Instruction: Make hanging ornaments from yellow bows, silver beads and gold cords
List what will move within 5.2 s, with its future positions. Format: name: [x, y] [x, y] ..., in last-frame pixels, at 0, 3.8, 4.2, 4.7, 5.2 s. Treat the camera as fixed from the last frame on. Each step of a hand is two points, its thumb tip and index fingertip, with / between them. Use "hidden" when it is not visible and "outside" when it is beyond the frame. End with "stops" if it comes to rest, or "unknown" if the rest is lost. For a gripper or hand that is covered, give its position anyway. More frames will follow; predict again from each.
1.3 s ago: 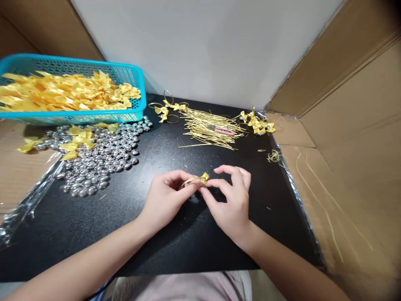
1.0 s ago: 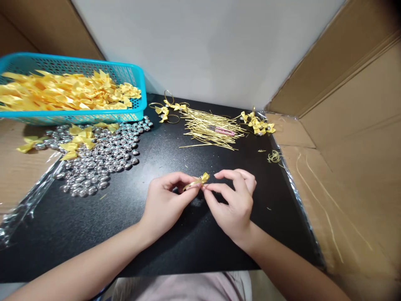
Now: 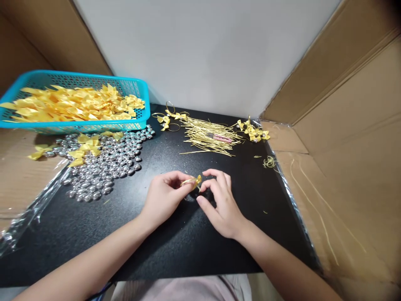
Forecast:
yellow bow ornament with gold loop: [198, 181] [189, 182] [189, 182] [191, 185] [200, 191]
left hand: [196, 183]/[194, 186] [208, 244]/[202, 235] [180, 191]/[176, 183] [185, 188]/[183, 189] [202, 194]/[192, 191]

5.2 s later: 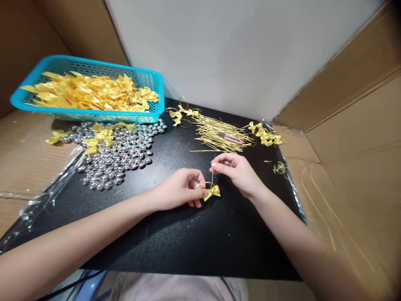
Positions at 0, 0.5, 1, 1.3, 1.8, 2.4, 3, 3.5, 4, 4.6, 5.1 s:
yellow bow ornament with gold loop: [213, 191] [211, 187] [211, 188] [211, 187] [209, 186] [207, 175] [181, 150] [178, 148] [175, 151] [238, 138] [274, 148]
left hand: [213, 195]/[203, 190] [213, 189]/[211, 188] [213, 189]/[210, 189] [210, 189]/[208, 188] [212, 189]/[206, 189] [206, 178]/[197, 179] [177, 152]/[175, 151] [179, 154]/[179, 147] [175, 147]/[171, 149] [248, 121]/[233, 132] [280, 135]/[264, 141]
right hand: [209, 166]/[214, 165] [212, 181]/[215, 182] [210, 181]/[213, 182] [213, 178]/[214, 180] [209, 181]/[210, 183] [207, 183]/[206, 187] [246, 158]/[243, 162] [250, 151]/[251, 148] [255, 152]/[257, 147] [252, 152]/[254, 147] [251, 152]/[250, 147]

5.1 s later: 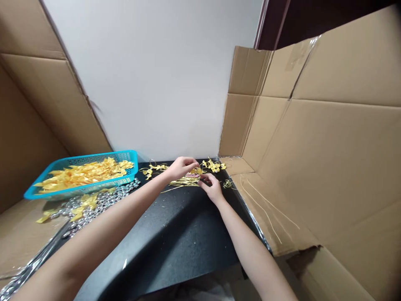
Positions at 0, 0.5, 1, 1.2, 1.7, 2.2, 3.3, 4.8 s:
yellow bow ornament with gold loop: [197, 171] [202, 175] [223, 175] [235, 166] [242, 169] [244, 171] stops
long gold cord: [272, 205] [272, 205] [272, 205] [272, 205] [272, 205] [272, 205] hidden [253, 145]
left hand: [199, 165]/[198, 170] [204, 168]/[202, 173] [222, 167]/[220, 173] [236, 161]/[233, 165] [242, 165]/[241, 163] [246, 168]/[244, 167] [239, 178]/[238, 177] [183, 190]/[183, 192]
right hand: [199, 179]/[200, 177] [195, 183]/[201, 182] [226, 180]/[227, 182] [241, 168]/[241, 168] [243, 170]/[243, 168] [243, 174]/[244, 172] [245, 182]/[246, 181] [267, 111]/[268, 114]

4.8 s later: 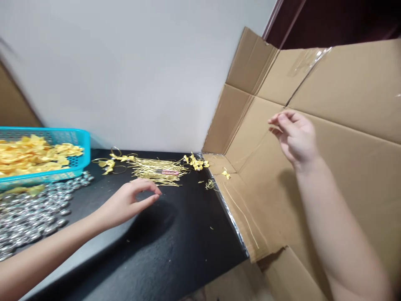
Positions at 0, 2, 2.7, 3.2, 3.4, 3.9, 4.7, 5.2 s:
yellow bow ornament with gold loop: [226, 173] [252, 181] [237, 186] [237, 186] [237, 186] [237, 185] [237, 189] [237, 190]
long gold cord: [254, 152] [182, 217] stops
left hand: [160, 197]/[159, 198] [154, 210]/[151, 218] [154, 210]/[152, 219] [154, 213]/[152, 223] stops
right hand: [275, 116]/[274, 119] [254, 170]/[253, 169] [236, 187]/[237, 186] [249, 189]/[249, 188] [248, 196]/[249, 194] [234, 192]/[235, 187] [235, 188]/[235, 184] [228, 188]/[229, 183]

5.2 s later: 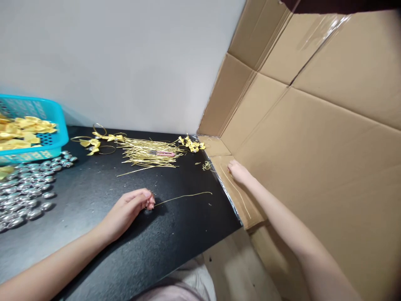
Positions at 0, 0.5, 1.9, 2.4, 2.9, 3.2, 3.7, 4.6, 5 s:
long gold cord: [183, 196] [168, 202] [169, 170] [175, 165] [176, 166] [182, 173] [182, 184] [171, 194] [172, 191]
left hand: [154, 193]/[151, 205] [153, 194]/[155, 204] [131, 183]/[141, 178] unknown
right hand: [224, 170]/[224, 165] [165, 192]/[164, 187] [201, 158]/[198, 156] [212, 157]/[208, 154] [211, 156]/[211, 159] [215, 154]/[211, 154] [206, 157]/[203, 160] [172, 182]/[172, 184] [172, 180]/[173, 182]

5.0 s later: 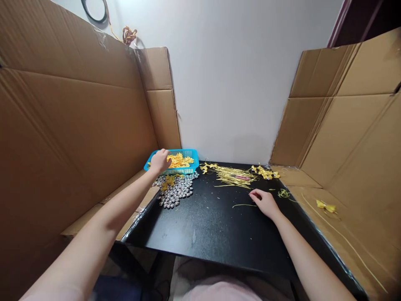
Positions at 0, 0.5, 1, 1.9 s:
left hand: [174, 162]/[173, 157] [186, 177]/[188, 173] [184, 176]/[186, 173] [194, 165]/[193, 164]
right hand: [249, 194]/[250, 198] [248, 194]/[249, 192] [248, 194]/[248, 191] [243, 187]/[242, 185]

